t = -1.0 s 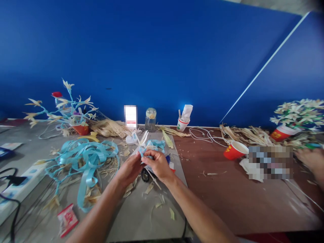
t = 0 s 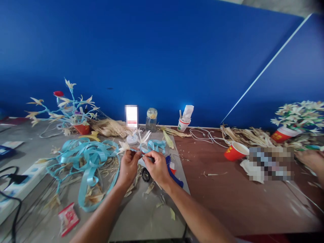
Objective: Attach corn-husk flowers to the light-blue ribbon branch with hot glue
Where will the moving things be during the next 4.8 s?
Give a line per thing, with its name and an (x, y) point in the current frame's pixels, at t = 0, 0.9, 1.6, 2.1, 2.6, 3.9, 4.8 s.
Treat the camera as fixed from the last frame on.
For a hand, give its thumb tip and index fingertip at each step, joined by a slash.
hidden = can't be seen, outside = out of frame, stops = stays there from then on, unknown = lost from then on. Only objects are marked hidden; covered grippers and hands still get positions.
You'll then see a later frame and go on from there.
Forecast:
ribbon-wrapped branch with corn-husk flowers: (137, 150) (125, 144) (122, 144) (133, 144) (130, 147) (132, 152) (135, 148)
long light-blue ribbon strip: (157, 146) (151, 149) (190, 110) (177, 138) stops
left hand: (140, 152)/(139, 152) (131, 147)/(129, 148) (127, 146)/(126, 147) (139, 149)/(136, 150) (136, 149)/(133, 152) (138, 155)/(139, 151) (137, 150)/(135, 152)
right hand: (144, 157)/(144, 160) (151, 137)/(155, 139) (211, 96)/(207, 96) (157, 131)/(153, 126) (138, 154)/(138, 157) (138, 159)/(141, 158) (139, 154)/(138, 156)

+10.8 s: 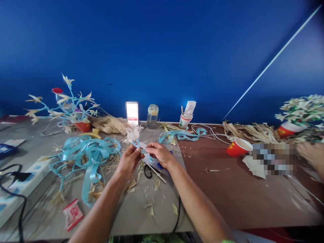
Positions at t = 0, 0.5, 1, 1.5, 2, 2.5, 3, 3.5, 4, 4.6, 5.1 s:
ribbon-wrapped branch with corn-husk flowers: (136, 144) (130, 141) (131, 141) (132, 142) (131, 142) (131, 142) (128, 141) (127, 141) stops
single corn-husk flower on a stem: hidden hidden hidden hidden hidden hidden hidden hidden (138, 127) (139, 128) (144, 118)
left hand: (143, 148)/(141, 149) (136, 144)/(135, 146) (137, 145)/(136, 147) (138, 146)/(136, 149) (137, 146)/(135, 149) (137, 145)/(135, 149) (134, 144)/(133, 148) (133, 144)/(132, 148) stops
right hand: (146, 150)/(147, 151) (156, 138)/(156, 135) (152, 161)/(150, 160) (154, 171)/(153, 171) (152, 169)/(151, 169) (152, 144)/(150, 141) (146, 137)/(144, 138) (139, 133)/(135, 133) (138, 132)/(137, 135) (138, 131)/(137, 131) (137, 126)/(138, 129)

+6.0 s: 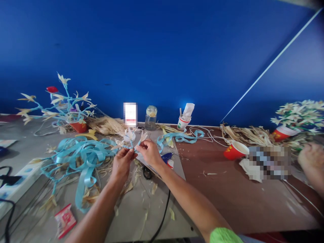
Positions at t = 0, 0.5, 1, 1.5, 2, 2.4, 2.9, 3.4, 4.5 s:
blue hot glue gun: (168, 159) (168, 159) (168, 159) (164, 164) (166, 162) (187, 153) (156, 164) (153, 164) (153, 164)
right hand: (137, 146)/(138, 149) (138, 147)/(139, 150) (145, 150)/(145, 147) (162, 166)/(165, 160) (169, 168)/(170, 157) (185, 156)/(182, 149) (158, 167)/(154, 155) (155, 169)/(152, 156) (154, 171)/(149, 171)

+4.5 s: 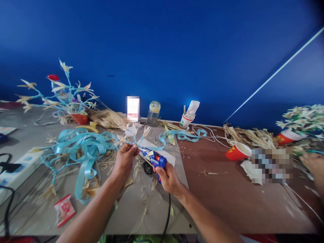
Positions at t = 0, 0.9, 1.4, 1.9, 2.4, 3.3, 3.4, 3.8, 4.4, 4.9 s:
single corn-husk flower on a stem: (146, 132) (145, 131) (146, 131) (149, 132) (149, 134) (156, 141) (156, 141) (155, 142) (153, 144) (151, 146)
blue hot glue gun: (156, 160) (160, 162) (174, 171) stops
right hand: (157, 167)/(151, 166) (158, 173)/(160, 149) (176, 177)/(179, 156) (156, 151)/(152, 145) (140, 145)/(142, 151) (145, 146)/(145, 151) (146, 146)/(145, 150) (145, 147)/(143, 150) (144, 148)/(142, 149) (138, 152)/(138, 150)

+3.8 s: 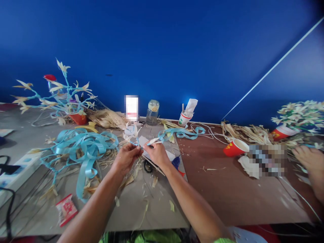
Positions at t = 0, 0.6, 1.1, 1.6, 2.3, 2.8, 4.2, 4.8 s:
ribbon-wrapped branch with corn-husk flowers: (135, 141) (134, 140) (131, 140) (131, 140) (134, 145) (136, 148) (134, 142) (134, 144)
single corn-husk flower on a stem: (154, 141) (152, 142) (151, 145) (151, 146) (150, 143) (162, 144) (155, 134) (153, 132)
left hand: (142, 148)/(138, 149) (143, 147)/(139, 148) (139, 144)/(135, 146) (137, 145)/(136, 145) (145, 149)/(141, 153) (145, 153)/(144, 154) (145, 147)/(144, 147) (145, 148)/(145, 147)
right hand: (145, 146)/(143, 149) (144, 147)/(142, 148) (138, 151)/(138, 149) (140, 149)/(138, 150) (153, 136)/(151, 139) (147, 152)/(151, 154) (147, 145)/(146, 147) (147, 145)/(145, 148)

